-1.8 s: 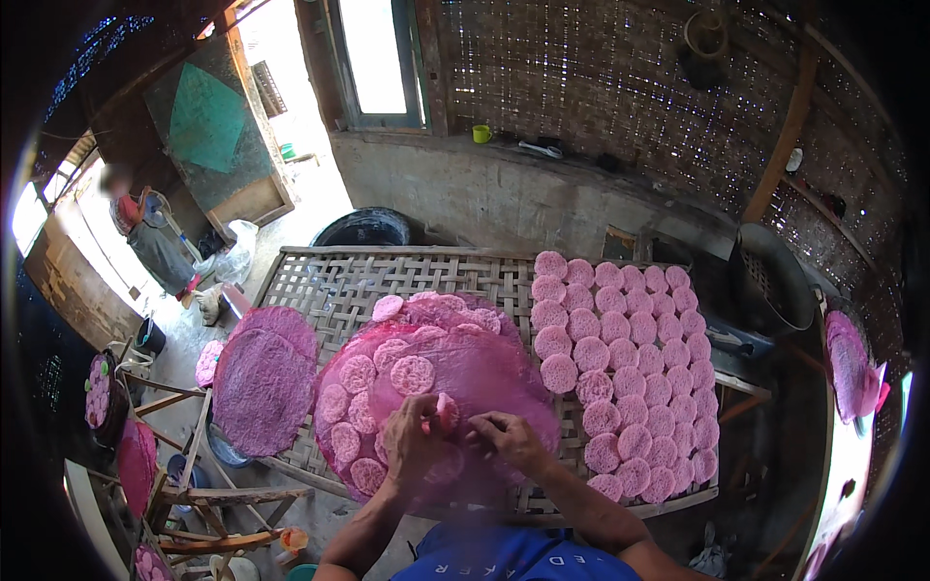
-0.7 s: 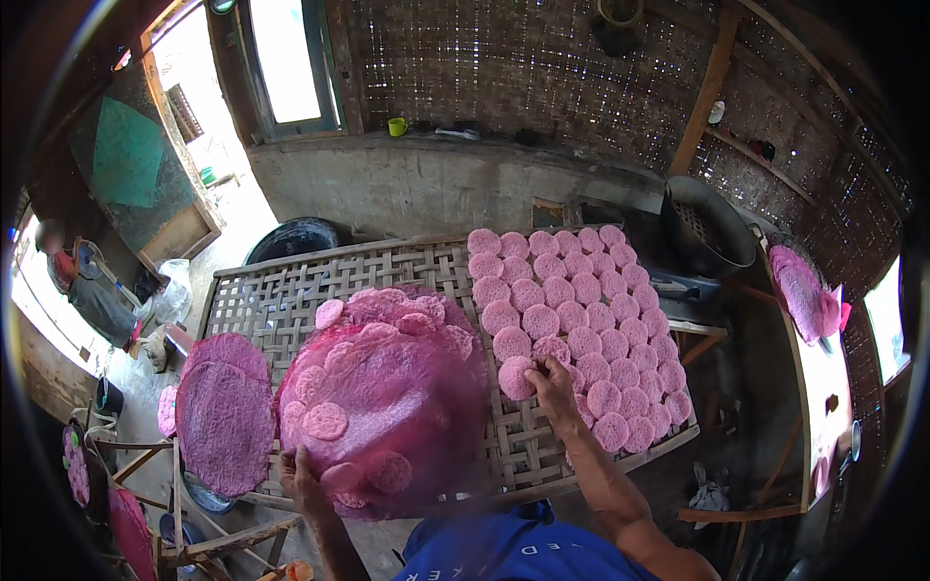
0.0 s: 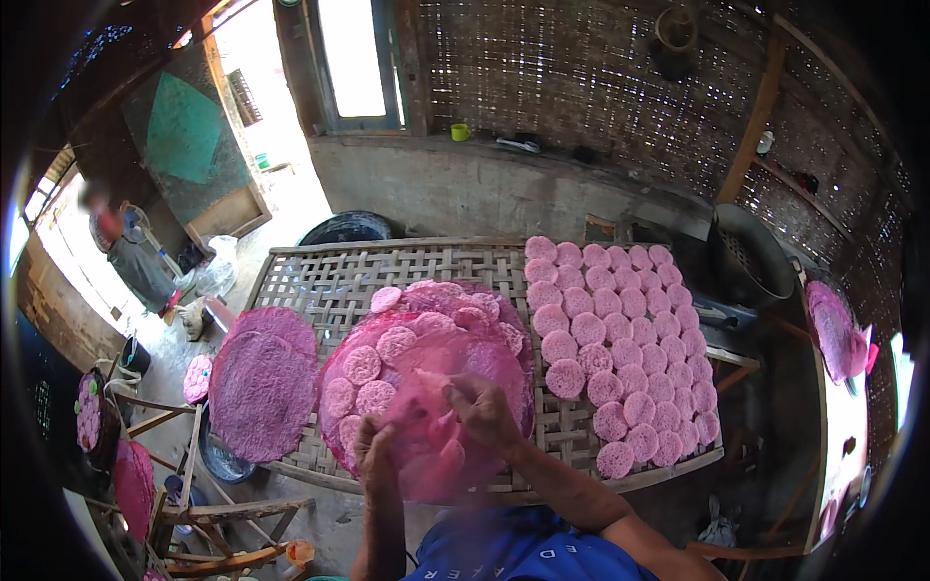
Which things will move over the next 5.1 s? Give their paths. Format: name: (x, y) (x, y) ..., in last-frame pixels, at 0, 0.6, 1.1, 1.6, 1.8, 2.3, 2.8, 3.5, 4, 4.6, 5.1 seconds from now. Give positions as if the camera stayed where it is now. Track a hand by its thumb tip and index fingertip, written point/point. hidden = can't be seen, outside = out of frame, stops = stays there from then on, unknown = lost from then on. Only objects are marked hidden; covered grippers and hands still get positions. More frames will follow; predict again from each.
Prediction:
round pink cracker: (436, 392) (568, 411) stops
round pink cracker: (481, 410) (481, 410) (485, 433) (578, 442) stops
round pink cracker: (388, 455) (388, 455) (388, 455) (388, 455) (388, 455) (471, 438) (528, 438) (581, 472) stops
round pink mesh sheet: (443, 414) (431, 398) (465, 378) (442, 393) (445, 395) (456, 389) (465, 396) (384, 420) (230, 345) (254, 380) (268, 384)
left hand: (386, 431)/(383, 425) (358, 440)/(369, 437) (389, 420)/(404, 413) (403, 461)/(399, 456) (405, 455)/(399, 450) (447, 458)/(443, 449) (433, 460)/(433, 454) (296, 445)/(292, 420) (195, 339)/(199, 340) (240, 433)/(224, 428) (245, 391)/(242, 403)
right hand: (442, 388)/(442, 381) (579, 409)/(587, 395) (494, 428)/(493, 419) (588, 439)/(593, 429) (580, 440)/(583, 433) (549, 438)/(558, 414) (540, 445)/(536, 436) (594, 464)/(608, 452) (606, 462)/(620, 451) (525, 425)/(532, 414) (479, 377)/(490, 365)

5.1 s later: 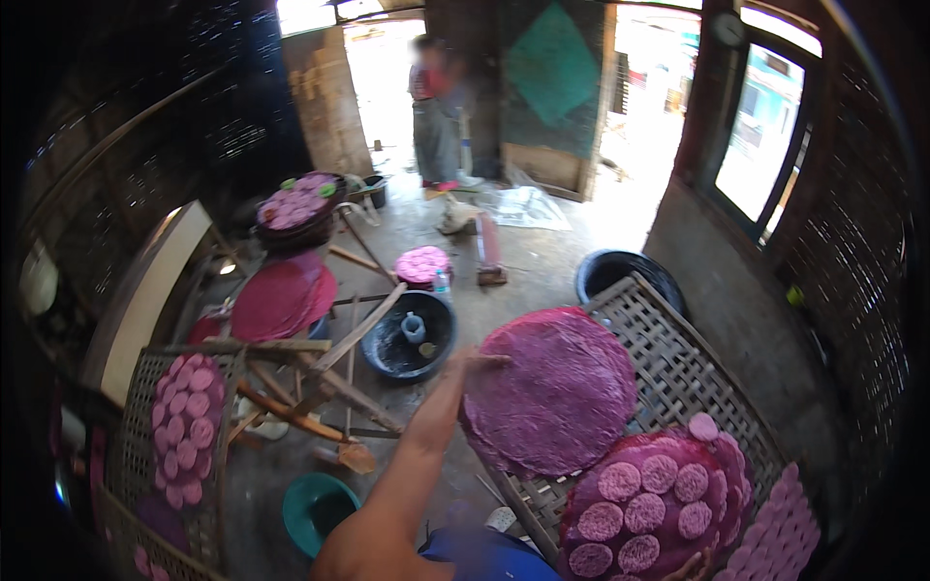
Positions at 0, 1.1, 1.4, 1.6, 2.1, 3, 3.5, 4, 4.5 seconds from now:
round pink mesh sheet: (549, 392) (310, 284) (292, 304) (296, 300) (330, 306) stops
stack of purple mesh sheets: (549, 395) (309, 287) (291, 306) (293, 301) (323, 308) stops
left hand: (504, 360)/(480, 356) (272, 307)/(263, 316) (256, 341)/(240, 339) (285, 320)/(269, 313) (610, 452)/(610, 418) (644, 446)/(633, 429) (652, 453)/(642, 436) (660, 451)/(647, 434) (663, 461)/(652, 442)
right hand: (707, 549)/(715, 544) (659, 486)/(666, 478) (651, 488)/(660, 479) (660, 522)/(672, 515) outside (634, 567)/outside (688, 560)/(699, 580) (700, 553)/(707, 568) (705, 547)/(702, 564)

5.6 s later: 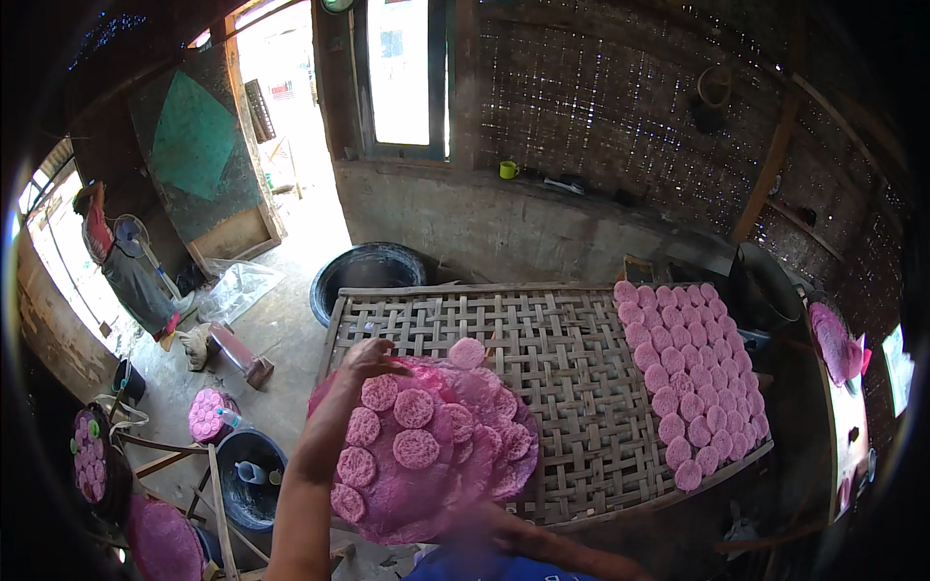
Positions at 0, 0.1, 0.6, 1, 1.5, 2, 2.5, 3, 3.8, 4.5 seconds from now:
round pink cracker: (466, 353) (466, 353) (469, 348) (540, 395) (586, 303) (616, 285) stops
round pink cracker: (414, 408) (414, 408) (414, 408) (414, 408) (414, 403) (525, 339) (548, 349) (585, 282) (595, 284) (595, 284)
round pink cracker: (416, 449) (416, 449) (416, 449) (416, 449) (416, 449) (416, 449) (416, 449) (405, 447) (547, 358) (560, 289)
left hand: (405, 374)/(385, 356) (436, 362)/(416, 354) (467, 345)/(455, 340) (516, 389)/(507, 366) (403, 409)/(396, 398) (515, 357)/(506, 349) (533, 346)/(521, 330) (403, 458)/(375, 436) (454, 418)/(439, 393) (358, 422)/(346, 405)
right hand: (454, 534)/(443, 528) (480, 515)/(468, 511) (523, 462)/(516, 460) (537, 392)/(532, 385) (585, 309)/(588, 302) (573, 315)/(570, 311) (548, 347)/(537, 345) (579, 291)/(579, 284) (551, 356)/(543, 353) (519, 341)/(523, 333)

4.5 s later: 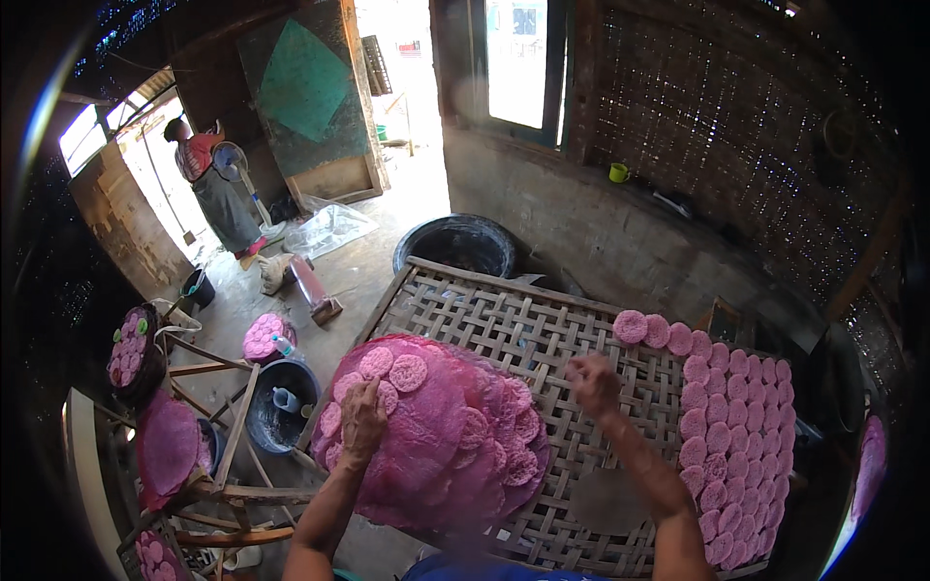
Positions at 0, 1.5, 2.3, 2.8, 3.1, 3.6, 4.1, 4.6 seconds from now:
round pink cracker: (381, 397) (647, 407) (680, 370) stops
round pink cracker: hidden (546, 424) (636, 385) (655, 359) stops
round pink cracker: hidden (513, 391) (513, 391) (518, 390) (583, 404) (623, 350) stops
round pink cracker: hidden (473, 402) (473, 402) (473, 402) (473, 402) (476, 404) (604, 409) (672, 398)
left hand: (380, 398)/(374, 378) (535, 419)/(550, 404) (593, 411)/(594, 382) (515, 387)/(512, 370) (581, 419)/(583, 385) (463, 395)/(461, 376) (549, 450)/(564, 420) (473, 461)/(478, 436)
right hand: (569, 369)/(576, 362) (650, 406)/(658, 399) (636, 376)/(633, 378) (625, 369)/(638, 362) (592, 376)/(579, 387) (629, 345)/(637, 336) (603, 404)/(603, 404) (646, 407)/(665, 397)

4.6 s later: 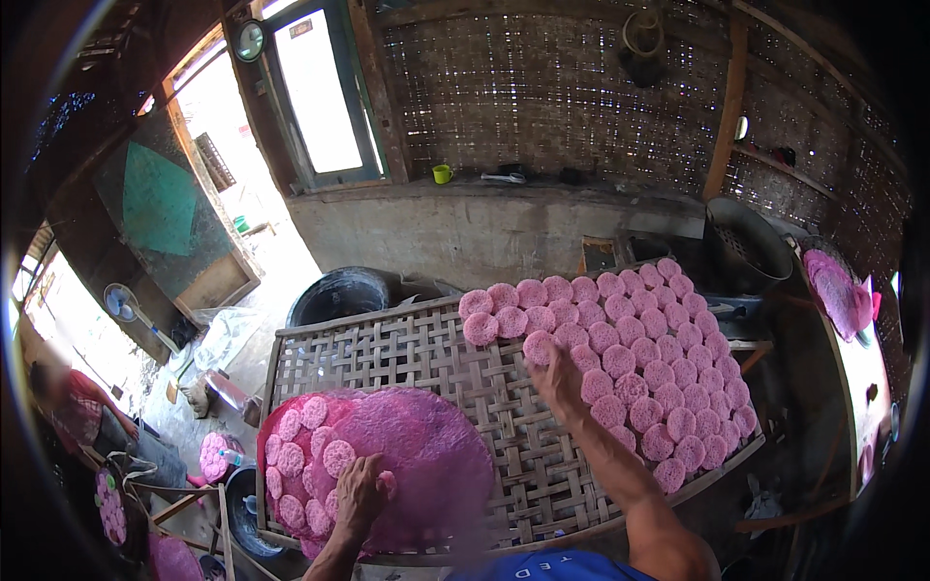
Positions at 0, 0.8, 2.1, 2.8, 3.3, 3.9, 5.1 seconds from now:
round pink cracker: (382, 484) (507, 351) stops
round pink cracker: (339, 458) (341, 459) (477, 358) stops
round pink cracker: (342, 504) (342, 504) (376, 513) (549, 376) stops
round pink mesh sheet: (416, 465) (416, 465) (444, 476) (451, 468) (449, 467) (374, 465) outside
left hand: (387, 479)/(379, 456) (340, 473)/(325, 453) (373, 509)/(363, 500) (367, 465)/(344, 441) (364, 451)/(364, 441) (289, 479)/(291, 474) outside
right hand: (523, 368)/(539, 351) (512, 346)/(516, 334) (458, 436)/(462, 429) (547, 373)/(554, 357) (495, 417)/(508, 393) (519, 403)/(526, 393) (389, 462)/(392, 442)

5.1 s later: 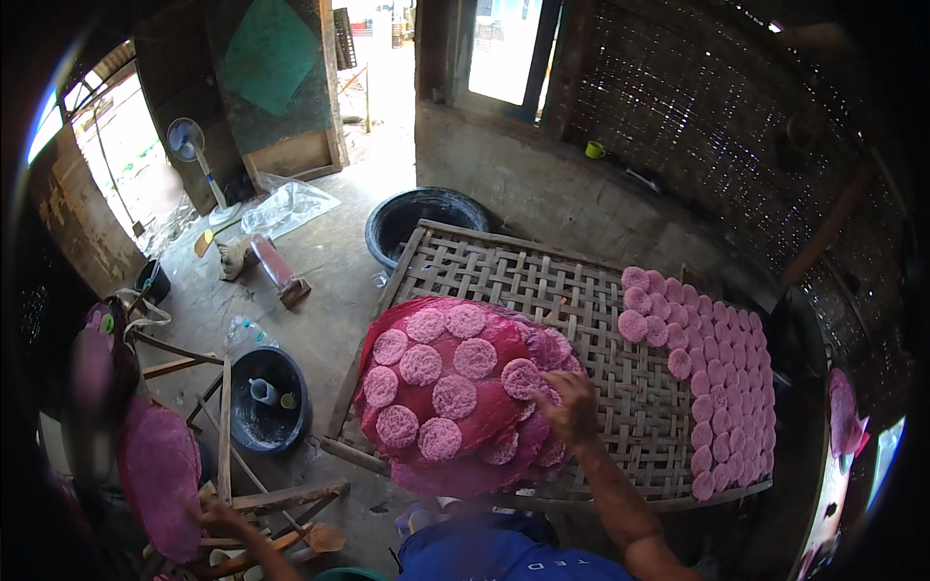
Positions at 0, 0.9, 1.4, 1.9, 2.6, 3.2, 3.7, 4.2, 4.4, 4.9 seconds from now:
round pink cracker: (520, 378) (645, 356) (659, 359) stops
round pink cracker: (474, 357) (475, 356) (592, 409) (592, 428) (632, 351) stops
round pink cracker: (465, 320) (465, 320) (465, 320) (458, 318) (539, 373) (653, 396) (682, 390) stops
round pink cracker: (455, 397) (455, 397) (455, 397) (455, 397) (455, 397) (468, 408) (479, 419) (643, 391) (657, 382) (665, 387)
round pink cracker: (439, 437) (439, 437) (439, 437) (439, 437) (439, 437) (439, 437) (437, 439) (436, 441) (439, 440) (565, 435)
round pink mesh sheet: (160, 476) (173, 465) (185, 454) (185, 454) hidden hidden hidden hidden hidden hidden
left hand: (193, 495)/(184, 489) (467, 351)/(464, 329) (559, 399)/(563, 370) (452, 319)/(446, 308) (530, 370)/(529, 342) (462, 392)/(468, 364) (472, 413)/(472, 389) (433, 431)/(439, 402) (427, 440)/(430, 418) (514, 468)/(526, 441)
right hand: (535, 395)/(548, 375) (645, 357)/(654, 351) (596, 379)/(590, 375) (588, 429)/(603, 414) (621, 364)/(628, 352) (650, 393)/(657, 386) (606, 416)/(610, 414) (638, 395)/(648, 388) (654, 384)/(665, 377) (567, 424)/(555, 421)

